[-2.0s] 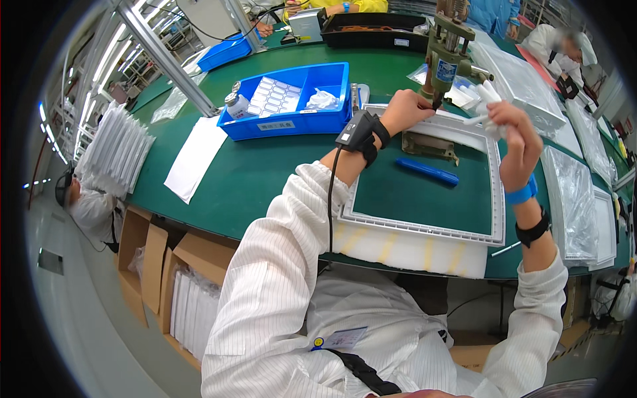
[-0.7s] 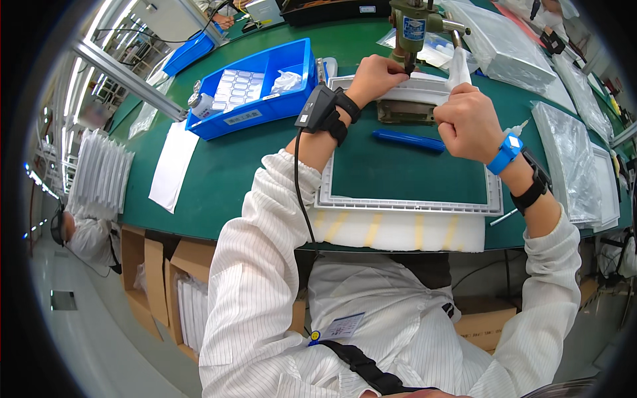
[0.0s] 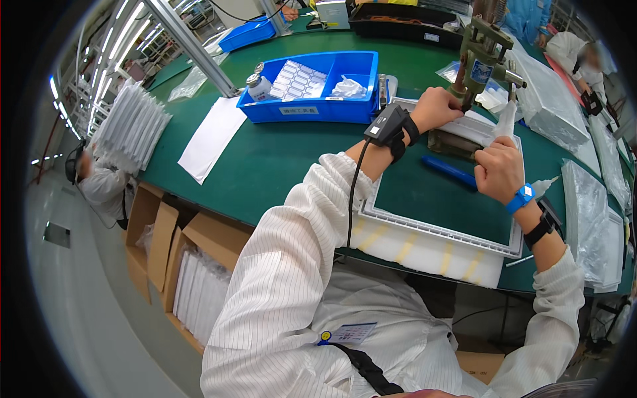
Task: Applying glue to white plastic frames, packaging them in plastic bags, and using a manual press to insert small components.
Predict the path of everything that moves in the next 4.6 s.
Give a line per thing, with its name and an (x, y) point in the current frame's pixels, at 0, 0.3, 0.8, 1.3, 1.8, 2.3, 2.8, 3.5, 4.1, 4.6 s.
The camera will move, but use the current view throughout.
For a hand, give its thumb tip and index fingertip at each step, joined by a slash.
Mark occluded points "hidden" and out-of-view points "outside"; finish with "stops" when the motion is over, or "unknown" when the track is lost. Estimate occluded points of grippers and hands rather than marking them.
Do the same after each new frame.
white rectangular plastic frame: (445, 177) (445, 175) (452, 179) (455, 174) (455, 175) (452, 177) (457, 186) (442, 187) (450, 185) (443, 188)
cloth-wrapped press lever: (506, 125) (501, 123) (498, 126) (501, 117) (524, 16) (523, 55) (523, 55) (523, 55) (523, 55) (514, 49)
left hand: (462, 116)/(459, 108) (463, 115)/(460, 108) (464, 116)/(463, 109) (466, 115)/(464, 108) (463, 114)/(467, 107) (460, 111)/(455, 105) (453, 110)/(449, 105) (391, 165)/(389, 165) (407, 135)/(403, 128) (461, 113)/(458, 108)
right hand: (482, 165)/(487, 167) (482, 164)/(486, 166) (488, 163)/(492, 165) (505, 158)/(509, 161) (529, 5)/outside (520, 214)/(529, 220) (531, 222)/(533, 234) (498, 131)/(497, 123) (518, 112)/(513, 105) (514, 5)/(518, 4)

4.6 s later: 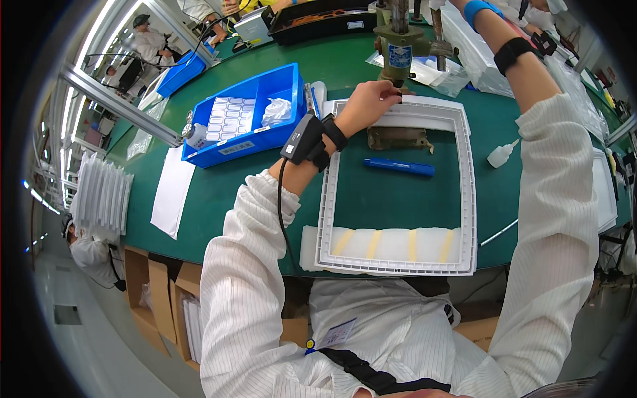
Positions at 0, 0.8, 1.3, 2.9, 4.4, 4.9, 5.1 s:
white rectangular plastic frame: (398, 181) (399, 178) (397, 178) (398, 181) (405, 187) (400, 184) (418, 224)
cloth-wrapped press lever: (437, 14) (463, 32) (449, 190) (407, 191) hidden hidden hidden
left hand: (397, 99)/(394, 94) (398, 99)/(393, 91) (397, 98)/(392, 91) (398, 99)/(392, 91) (404, 94)/(399, 87) (395, 97)/(390, 88) (392, 119)/(389, 117)
right hand: outside outside (483, 102)/(475, 99) (426, 144)/(439, 151) (492, 90)/(493, 100) (471, 207)/(481, 213) (500, 214)/(506, 218)

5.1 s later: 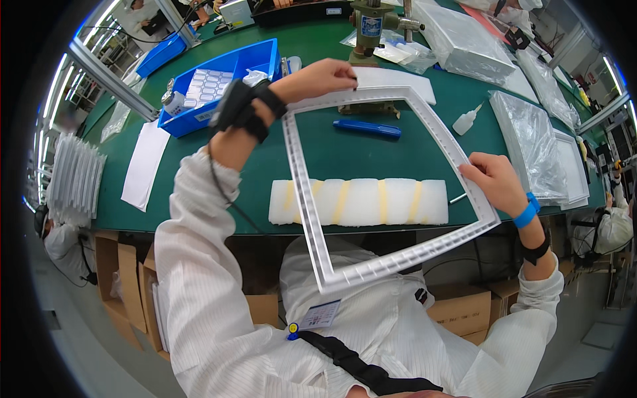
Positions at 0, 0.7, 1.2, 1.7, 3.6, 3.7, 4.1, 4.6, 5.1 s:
white rectangular plastic frame: (383, 181) (360, 129) (363, 133) stops
cloth-wrapped press lever: hidden hidden hidden hidden outside outside (424, 7) (427, 48) (427, 44)
left hand: (357, 85)/(354, 85) (287, 121)/(287, 125) (291, 127)/(290, 131) (301, 123)/(300, 128) (361, 72)/(356, 68) (362, 71)/(357, 66) (362, 72)/(359, 66) (361, 71)/(357, 65) (356, 74)/(357, 69)
right hand: (464, 167)/(472, 174) (382, 76)/(385, 73) (387, 80)/(394, 78) (393, 80)/(401, 78) outside outside outside (449, 44)/(441, 31) (450, 39)/(441, 28)

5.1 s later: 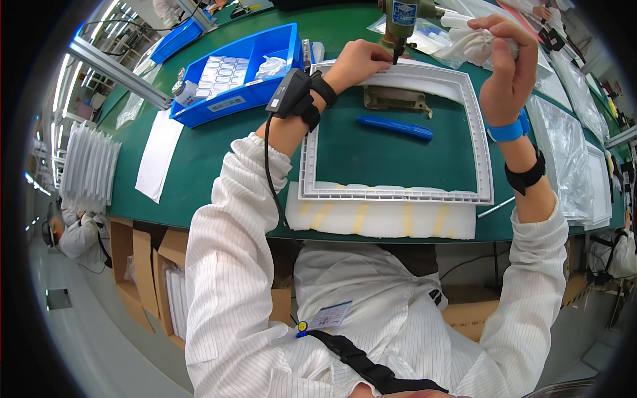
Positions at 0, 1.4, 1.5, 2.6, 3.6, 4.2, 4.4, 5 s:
cloth-wrapped press lever: (476, 44) (477, 16) (478, 17) (479, 20) (469, 56) (478, 34) (480, 24) (470, 52)
right hand: (502, 42)/(493, 27) outside outside outside (492, 68)/(482, 55) (503, 34)/(488, 19) (506, 10)/(492, 4) (495, 63)/(485, 48)

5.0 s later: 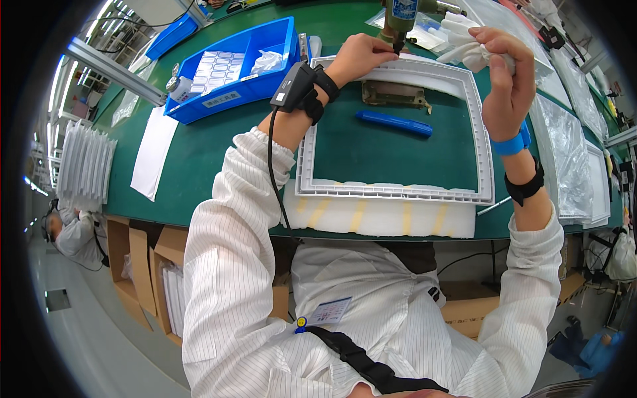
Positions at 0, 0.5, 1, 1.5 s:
cloth-wrapped press lever: (474, 48) (481, 22) (473, 58) (470, 52)
right hand: (499, 59)/(489, 44) (512, 11)/(498, 4) (488, 73)/(485, 63) (489, 65)/(483, 56)

